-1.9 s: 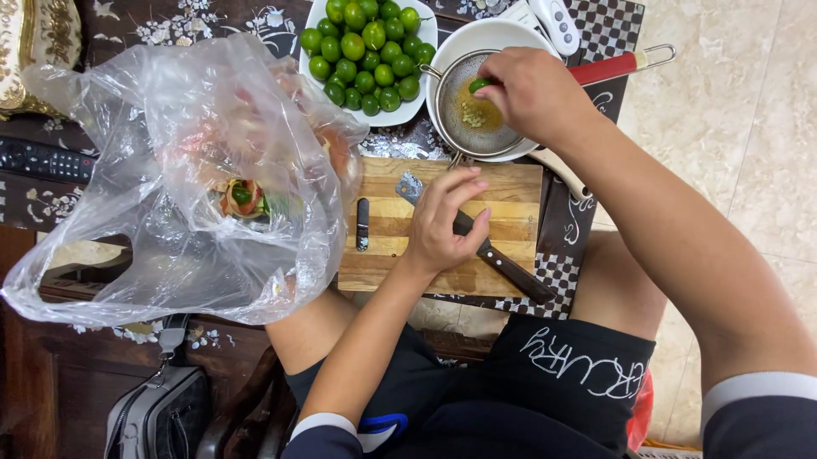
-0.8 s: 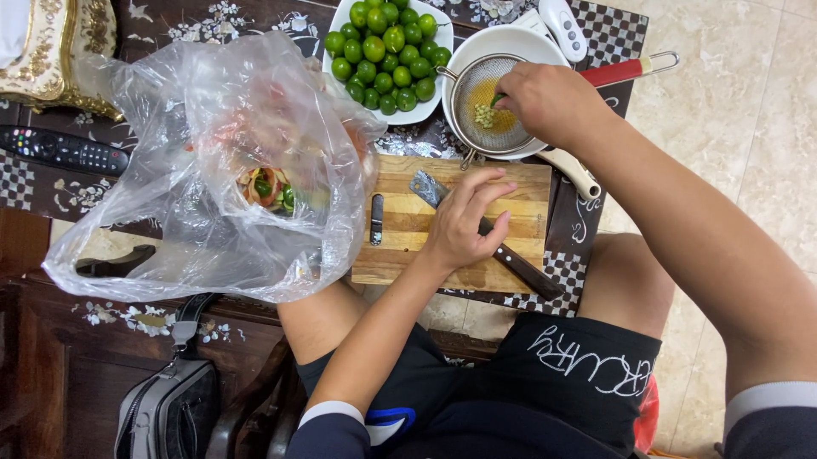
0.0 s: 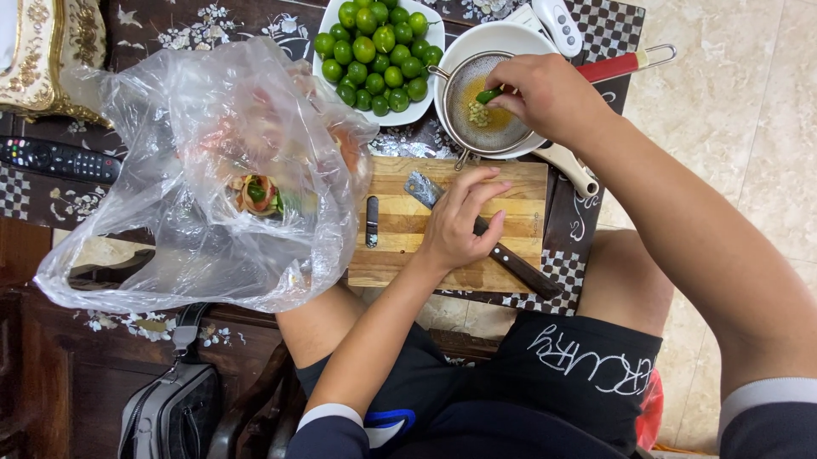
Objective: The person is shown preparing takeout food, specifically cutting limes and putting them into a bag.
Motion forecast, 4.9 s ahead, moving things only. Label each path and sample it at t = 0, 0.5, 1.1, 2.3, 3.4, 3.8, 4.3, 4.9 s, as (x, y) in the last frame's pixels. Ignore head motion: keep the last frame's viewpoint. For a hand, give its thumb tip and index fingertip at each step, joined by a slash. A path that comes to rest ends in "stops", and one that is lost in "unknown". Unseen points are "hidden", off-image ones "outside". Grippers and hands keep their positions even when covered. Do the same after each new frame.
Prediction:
left hand: (501, 212)/(503, 184) (501, 211)/(500, 178) (502, 212)/(501, 179) (500, 212)/(490, 177) (474, 210)/(469, 177) (475, 203)/(466, 166) (445, 186)/(434, 160) (425, 256)/(417, 228)
right hand: (491, 109)/(494, 87) (488, 106)/(499, 90) (482, 106)/(493, 86) (465, 128)/(480, 117) unknown

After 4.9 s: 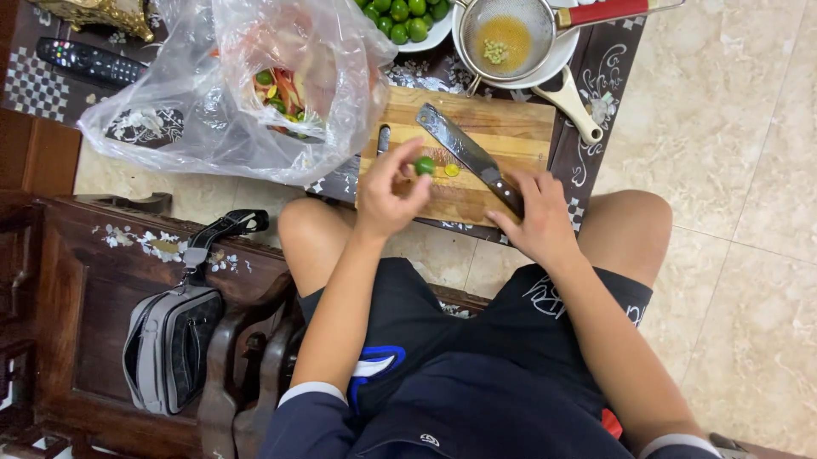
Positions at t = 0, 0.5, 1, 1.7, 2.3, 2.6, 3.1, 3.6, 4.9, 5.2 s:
knife with dark wooden handle: (479, 164) (484, 177) (447, 177) (455, 194) (459, 209) (498, 184) (488, 151) stops
small green lime: (424, 166) (424, 163) (426, 159) (433, 163) (430, 163) (429, 169) (465, 165) (512, 88) (501, 34) (498, 42)
left hand: (428, 174)/(422, 144) (425, 171)/(421, 151) (427, 169)/(421, 151) (432, 171)/(426, 154) (433, 172)/(427, 153) (432, 178)/(426, 156) (467, 176)/(460, 151) (503, 145)/(486, 106) (514, 157)/(526, 125) (517, 154)/(529, 121)
right hand: (492, 208)/(502, 173) (491, 241)/(497, 228) (464, 238)/(473, 219) (473, 253)/(485, 239) (475, 262)/(485, 252) (509, 237)/(520, 223) (488, 177)/(480, 166) (509, 101)/(507, 80) (508, 45)/(495, 22) (500, 49)/(505, 35)

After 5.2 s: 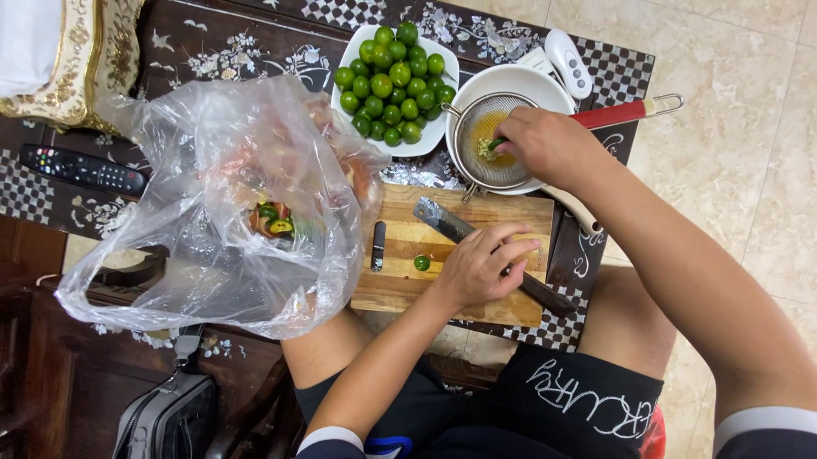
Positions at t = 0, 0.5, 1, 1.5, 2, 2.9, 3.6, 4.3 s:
small green lime: (498, 143) (489, 147) (505, 148) (492, 142) (497, 135) (256, 222) hidden hidden
left hand: (522, 260)/(534, 239) (508, 240)/(510, 215) (505, 242)/(508, 216) (503, 243)/(507, 214) (503, 244)/(507, 214) (498, 270)/(497, 248) (489, 250)/(490, 223) (444, 251)/(434, 224)
right hand: (500, 150)/(505, 136) (486, 153)/(502, 143) (512, 156)/(501, 132) (491, 148)/(501, 137) (490, 145)/(509, 135) (264, 232)/(262, 205) (420, 138)/(440, 117) (445, 247)/(461, 228)

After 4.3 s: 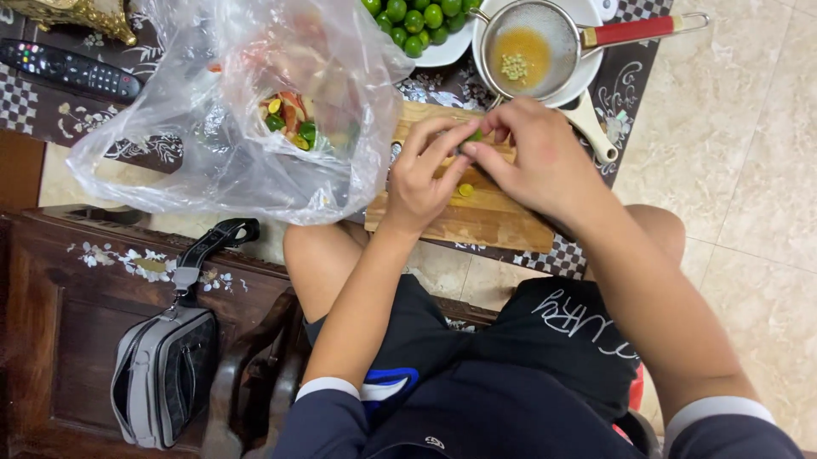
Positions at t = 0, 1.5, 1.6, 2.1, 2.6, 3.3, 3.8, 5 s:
knife with dark wooden handle: (507, 178) (507, 178) (507, 178) (503, 178) (499, 179) (492, 199) (476, 193) (510, 183)
small green lime: (474, 135) (445, 156) (446, 153) (443, 160) (440, 169) (454, 179) (459, 175) (484, 193)
small lime end slice: (466, 190) (475, 156) (441, 120) hidden hidden hidden hidden hidden
small green lime cap: hidden (482, 154) (455, 113) hidden hidden hidden hidden hidden
left hand: (469, 155)/(465, 116) (454, 168)/(449, 142) (452, 166)/(446, 140) (438, 173)/(429, 153) (445, 182)/(442, 159) (456, 188)/(448, 173) (456, 185)/(451, 170) (484, 206)/(482, 177)
right hand: (471, 150)/(488, 130) (483, 152)/(485, 141) (456, 127)/(456, 114) (273, 84)/(260, 70) (532, 232)/(539, 206) (504, 257)/(505, 245) (484, 247)/(492, 237) (495, 206)/(488, 188)

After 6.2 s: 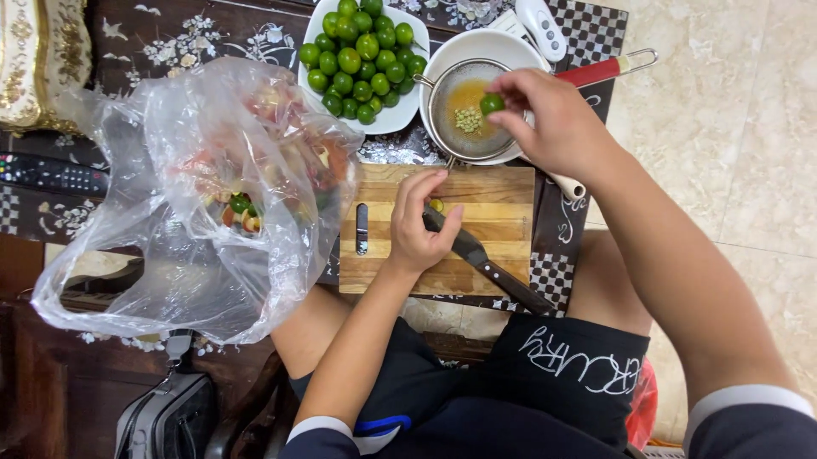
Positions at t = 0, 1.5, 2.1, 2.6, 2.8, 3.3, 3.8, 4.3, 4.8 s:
small green lime: (492, 103) (485, 102) (479, 103) (476, 107) (479, 106) (480, 102) (490, 94) (187, 212) hidden
small lime end slice: (435, 204) (435, 204) (436, 204) (445, 219) (451, 285) (226, 221) hidden hidden hidden
left hand: (461, 206)/(441, 174) (401, 184)/(394, 173) (448, 210)/(434, 198) (453, 223)/(442, 215) (456, 288)/(443, 274) (246, 218)/(223, 219) (232, 258)/(183, 239) (472, 284)/(468, 262) (451, 274)/(453, 252)
right hand: (488, 126)/(490, 99) (492, 110)/(485, 91) (474, 113)/(495, 100) (475, 117)/(479, 99) (478, 120)/(475, 100) (472, 116)/(491, 104) (478, 108)/(504, 98) (198, 210)/(199, 195) (366, 104)/(365, 88)

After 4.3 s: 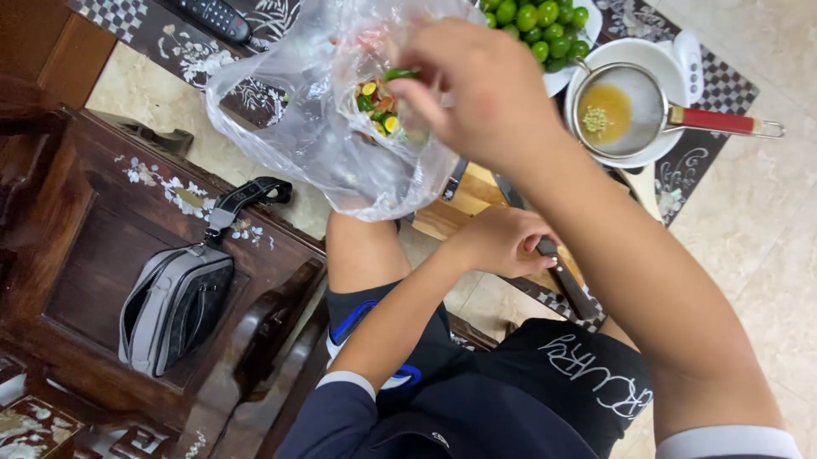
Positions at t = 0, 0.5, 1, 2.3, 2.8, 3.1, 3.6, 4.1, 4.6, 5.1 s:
knife with dark wooden handle: (543, 242) (543, 242) (543, 242) hidden (546, 251) (534, 249) (513, 228) (509, 218) (543, 257) (549, 212)
small green lime: hidden hidden hidden (525, 199) (501, 203) (497, 206) (502, 205) (504, 206) (503, 204) (539, 235)
left hand: (552, 266)/(554, 246) (535, 250)/(544, 232) (534, 246)/(545, 227) (519, 205)/(527, 182) (503, 213)/(502, 194) (498, 216)/(495, 198) (502, 216)/(494, 200) (504, 215)/(496, 202) (503, 214)/(503, 195) (534, 245)/(540, 222)
right hand: (409, 78)/(422, 64) (527, 67)/(535, 52) (505, 64)/(536, 51) (528, 213)/(543, 191) (560, 293)/(570, 281) (534, 297)/(542, 284) (515, 282)/(528, 267) (509, 269)/(523, 262) (545, 311)/(556, 294) (553, 238)/(541, 221)

